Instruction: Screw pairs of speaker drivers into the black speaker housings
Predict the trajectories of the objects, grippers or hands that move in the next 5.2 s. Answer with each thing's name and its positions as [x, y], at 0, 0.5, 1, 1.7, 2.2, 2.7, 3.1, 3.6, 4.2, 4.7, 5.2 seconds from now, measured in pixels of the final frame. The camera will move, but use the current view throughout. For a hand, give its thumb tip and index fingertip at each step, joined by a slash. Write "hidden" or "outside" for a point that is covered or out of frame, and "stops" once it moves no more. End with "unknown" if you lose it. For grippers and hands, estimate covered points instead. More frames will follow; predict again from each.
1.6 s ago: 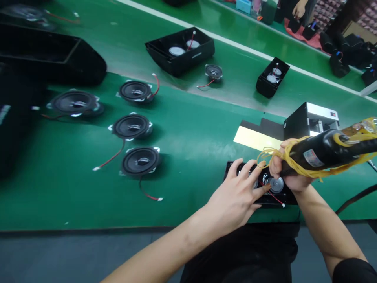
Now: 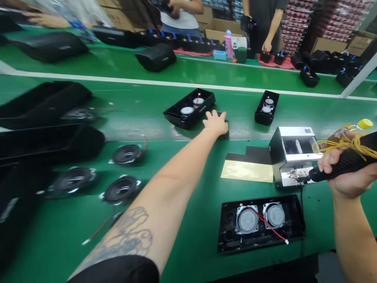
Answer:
black electric screwdriver with yellow cord: [350, 157] [358, 157] [368, 179] [297, 177] [288, 178] [281, 173] [272, 179] [337, 197] outside [368, 181] hidden
round speaker driver with red wire: [209, 129] [212, 138] [175, 178] [170, 183] stops
left hand: [231, 124]/[225, 114] [215, 142]/[218, 132] [183, 185]/[186, 174] [251, 245]/[257, 222] [251, 242]/[258, 222] [250, 240]/[258, 220] [249, 240]/[259, 219] [241, 238]/[254, 220] [242, 235]/[255, 221] [240, 239]/[255, 223] [248, 247]/[259, 223]
right hand: outside/[340, 142] outside/[338, 147] outside/[350, 159] [307, 212]/[268, 183] [293, 209]/[265, 184] [280, 205]/[256, 196] [273, 211]/[253, 196] [326, 216]/[290, 166] outside/[347, 158] outside/[346, 153] unknown

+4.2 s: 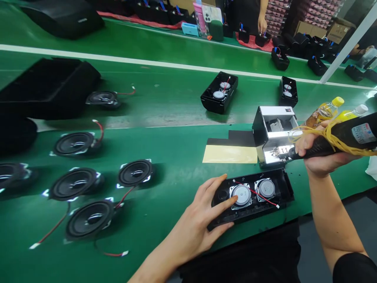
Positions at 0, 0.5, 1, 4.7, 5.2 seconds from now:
black electric screwdriver with yellow cord: [342, 138] [333, 143] hidden hidden hidden
empty black speaker housing: [53, 88] [53, 88] [53, 88] [53, 88] [157, 89]
round speaker driver with red wire: [103, 99] [103, 99] [103, 99] [120, 146] [111, 149]
left hand: [225, 214]/[237, 199] [224, 218]/[237, 202] [232, 224]/[242, 201] [137, 155]/[132, 146] [187, 107]/[178, 101]
right hand: [365, 153]/[318, 128] [374, 153]/[317, 123] unknown

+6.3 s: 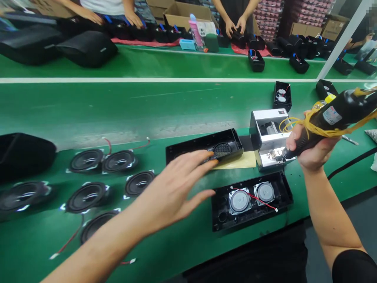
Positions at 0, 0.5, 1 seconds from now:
black electric screwdriver with yellow cord: [327, 119] [330, 147] [324, 190]
left hand: [211, 189]/[219, 162] [269, 217]/[265, 216] [262, 214]/[269, 195]
right hand: [340, 136]/[299, 121] outside/[330, 120] [348, 201]/[327, 179]

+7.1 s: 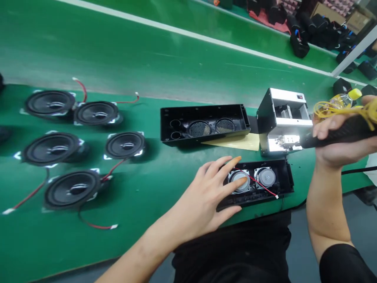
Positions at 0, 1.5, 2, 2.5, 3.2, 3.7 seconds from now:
black electric screwdriver with yellow cord: [345, 130] [302, 189] [302, 183] [295, 192] hidden hidden
left hand: [238, 201]/[246, 181] [239, 206]/[248, 184] [240, 206]/[248, 185] [242, 207]/[248, 185] [238, 206]/[246, 185] [229, 200]/[238, 183]
right hand: outside/[343, 129] [303, 193]/[303, 185] [311, 178]/[300, 185] [285, 206]/[292, 191] unknown

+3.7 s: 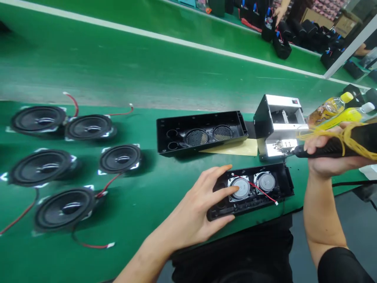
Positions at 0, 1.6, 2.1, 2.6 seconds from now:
black electric screwdriver with yellow cord: hidden [343, 162] [305, 183] [249, 213]
left hand: [230, 208]/[238, 190] [233, 212]/[238, 190] [241, 215]/[243, 191] [241, 216]/[245, 193]

